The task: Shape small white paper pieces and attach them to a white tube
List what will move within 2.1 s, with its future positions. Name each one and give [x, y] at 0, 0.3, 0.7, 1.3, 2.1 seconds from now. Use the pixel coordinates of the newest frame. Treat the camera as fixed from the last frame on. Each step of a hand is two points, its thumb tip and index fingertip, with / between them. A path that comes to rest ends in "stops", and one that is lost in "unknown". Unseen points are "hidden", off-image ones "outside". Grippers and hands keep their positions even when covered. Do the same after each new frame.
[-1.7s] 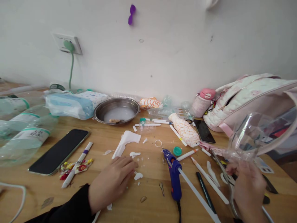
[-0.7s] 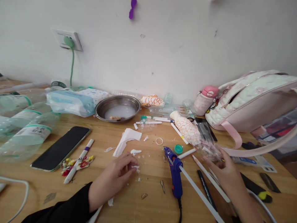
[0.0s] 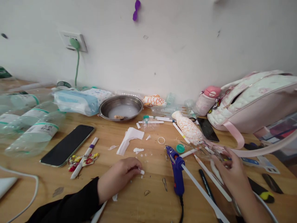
left hand: [139, 169]/[142, 173] [140, 173]/[144, 175] [134, 155]/[139, 152] [134, 150]/[139, 150] [145, 161]/[152, 155]
right hand: [213, 154]/[223, 146] [216, 154]/[223, 147] [217, 154]/[222, 148] [218, 153]/[223, 149] [221, 154]/[224, 149]

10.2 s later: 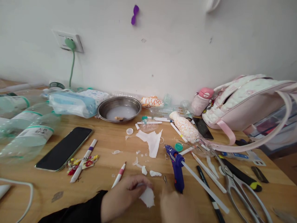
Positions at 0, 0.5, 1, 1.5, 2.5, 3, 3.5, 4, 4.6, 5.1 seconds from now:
small torn white tissue piece: [147, 195] [148, 198] [148, 200] [146, 194] [143, 196] [145, 203] [147, 200] [148, 201] [149, 203] [150, 199]
small metal wire loop: [165, 180] [161, 181] hidden hidden [149, 189] [145, 198] [148, 193] [150, 193] [150, 198] hidden
left hand: [151, 189]/[153, 190] [150, 193]/[148, 183] [149, 196]/[146, 185] [149, 196]/[141, 184] [151, 184]/[148, 177] [152, 186]/[150, 181] [154, 191]/[148, 178] [147, 191]/[148, 174] [144, 193]/[151, 195] unknown

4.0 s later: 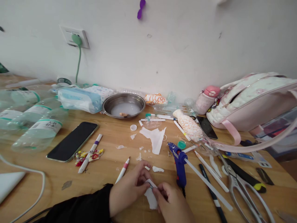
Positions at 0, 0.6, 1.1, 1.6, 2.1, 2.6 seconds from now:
wooden-handled brush: [124, 115] [124, 115] [124, 115] [120, 112] [141, 94] hidden
left hand: [151, 185]/[152, 169] [147, 187]/[153, 190] unknown
right hand: [154, 188]/[154, 198] [158, 193]/[160, 197] [152, 148]/[157, 150] [117, 116]/[120, 114] [140, 89]/[140, 94] unknown

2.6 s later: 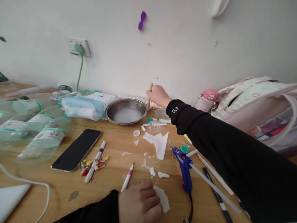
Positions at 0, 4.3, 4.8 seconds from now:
left hand: [161, 205]/[156, 217] [144, 215]/[148, 213] [146, 220]/[143, 215]

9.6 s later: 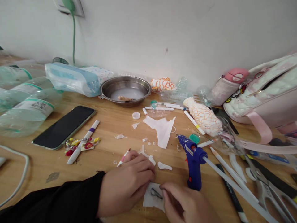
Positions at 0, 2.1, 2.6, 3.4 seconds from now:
small torn white tissue piece: [154, 197] [144, 213] [149, 214] [146, 214]
left hand: [150, 179]/[155, 187] [148, 218]/[142, 216] [140, 217]/outside [145, 206]/[149, 206]

